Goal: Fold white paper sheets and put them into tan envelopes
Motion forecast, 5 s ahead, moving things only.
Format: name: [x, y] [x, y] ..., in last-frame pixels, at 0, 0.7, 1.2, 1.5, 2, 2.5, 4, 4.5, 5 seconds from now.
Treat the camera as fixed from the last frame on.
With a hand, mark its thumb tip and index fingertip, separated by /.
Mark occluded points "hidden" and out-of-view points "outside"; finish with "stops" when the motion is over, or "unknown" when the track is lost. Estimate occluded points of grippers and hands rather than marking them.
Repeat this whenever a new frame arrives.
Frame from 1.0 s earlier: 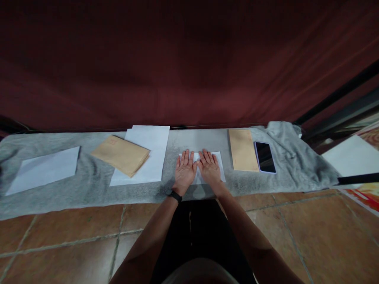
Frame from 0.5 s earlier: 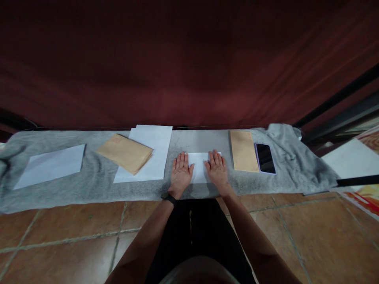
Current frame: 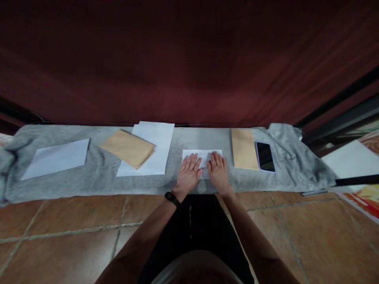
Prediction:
folded white paper sheet: [202, 163] [203, 164] [202, 164] [202, 164] [203, 163] [214, 141] [207, 161] [206, 156] [198, 166]
left hand: [201, 170]/[201, 159] [204, 177]/[204, 165] [193, 178]/[188, 164] [190, 178]/[185, 165] [190, 178]/[185, 165] [188, 178]/[185, 166] [177, 162]/[180, 155] [183, 167]/[184, 159] [187, 173]/[187, 171]
right hand: [208, 164]/[210, 155] [209, 170]/[213, 159] [212, 173]/[218, 162] [216, 174]/[220, 164] [221, 168]/[222, 165] [231, 154]/[227, 151] [222, 174]/[217, 169] [226, 155]/[223, 158] [209, 166]/[208, 154]

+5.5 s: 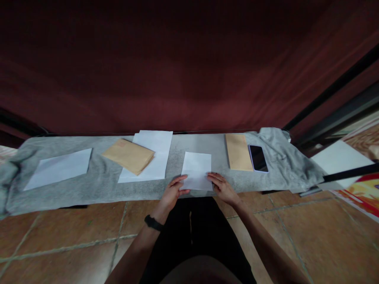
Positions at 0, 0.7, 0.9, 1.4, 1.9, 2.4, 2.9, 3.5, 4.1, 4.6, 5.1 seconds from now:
folded white paper sheet: [197, 171] [197, 162] [197, 162] [197, 163] [197, 163] [197, 162] [197, 162] [197, 162] [197, 162] [195, 163] [194, 164]
left hand: [185, 183]/[187, 178] [184, 169]/[183, 161] [184, 167]/[182, 158] [191, 168]/[192, 159] [194, 169]/[192, 158] [198, 167]/[194, 158] [202, 166]/[197, 156] [204, 175]/[205, 166] [206, 169]/[209, 167] [191, 169]/[188, 169] [190, 170]/[189, 164]
right hand: [215, 184]/[205, 177] [210, 169]/[208, 170] [210, 166]/[209, 165] [205, 167]/[203, 161] [201, 170]/[204, 160] [207, 170]/[208, 160] [208, 170]/[208, 160] [214, 171]/[210, 164] [217, 170]/[214, 161] [219, 169]/[218, 160] [195, 171]/[193, 162]

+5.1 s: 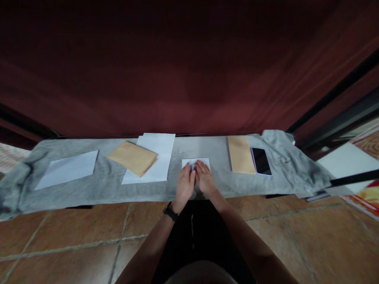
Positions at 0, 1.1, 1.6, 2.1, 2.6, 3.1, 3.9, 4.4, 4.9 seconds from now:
left hand: [192, 173]/[191, 166] [191, 173]/[185, 163] [188, 175]/[186, 164] [185, 176]/[182, 166] [198, 187]/[195, 173] [196, 191]/[192, 175] [195, 175]/[192, 165] [191, 171]/[184, 161] [147, 166]/[145, 160]
right hand: [197, 173]/[195, 165] [208, 170]/[209, 161] [190, 170]/[190, 162] [200, 170]/[203, 160] [201, 171]/[203, 161] [191, 175]/[189, 167] [198, 174]/[199, 164] [199, 173]/[204, 163] [199, 174]/[205, 163]

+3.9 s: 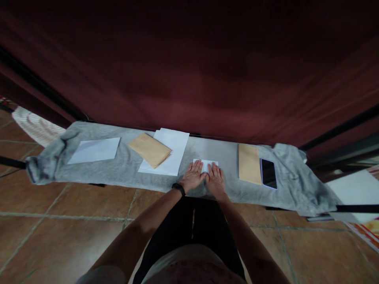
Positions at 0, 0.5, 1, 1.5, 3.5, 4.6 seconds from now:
tan paper envelope: [150, 150] [150, 150] [150, 147] [150, 147] [185, 173] [204, 205]
left hand: [205, 174]/[202, 165] [201, 170]/[195, 160] [163, 159]/[161, 153] [160, 161]/[159, 160] [193, 190]/[197, 184] [200, 214]/[214, 198]
right hand: [207, 175]/[209, 165] [208, 174]/[214, 165] [208, 174]/[214, 165] [208, 174]/[214, 166] [196, 183]/[192, 185] [222, 211]/[219, 206]

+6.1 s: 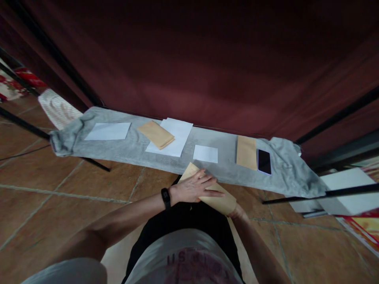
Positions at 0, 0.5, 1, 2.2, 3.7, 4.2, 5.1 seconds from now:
folded white paper sheet: [206, 154] [206, 154] [206, 154] [217, 146] [209, 158] [214, 159] hidden
tan paper envelope: [207, 190] [207, 190] [191, 167] [179, 158] [190, 158] [194, 156] [206, 149]
left hand: [201, 199]/[224, 195] [197, 199]/[218, 192] [186, 177]/[197, 161] [179, 169]/[180, 149] [192, 169]/[197, 149] [194, 164]/[201, 147] [203, 158]/[202, 154]
right hand: [197, 193]/[193, 180] [196, 192]/[191, 178] [215, 169]/[212, 169] [224, 153]/[222, 154] [206, 165]/[204, 167] [209, 160]/[207, 163] [220, 162]/[220, 156]

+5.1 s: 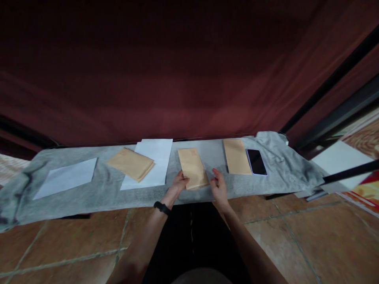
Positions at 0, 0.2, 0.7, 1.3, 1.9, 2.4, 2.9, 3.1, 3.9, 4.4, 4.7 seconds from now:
left hand: [192, 179]/[190, 174] [186, 178]/[184, 173] [198, 158]/[198, 151] [200, 170]/[201, 161] [201, 188]/[202, 176] [201, 200]/[200, 187] stops
right hand: [212, 180]/[210, 171] [204, 183]/[197, 177] [202, 183]/[197, 178] [203, 183]/[198, 178] [205, 181]/[200, 177] [194, 180]/[188, 174] [190, 167]/[188, 159] [190, 164]/[188, 156] [192, 174]/[188, 166] [195, 183]/[190, 176] [197, 185]/[192, 179]

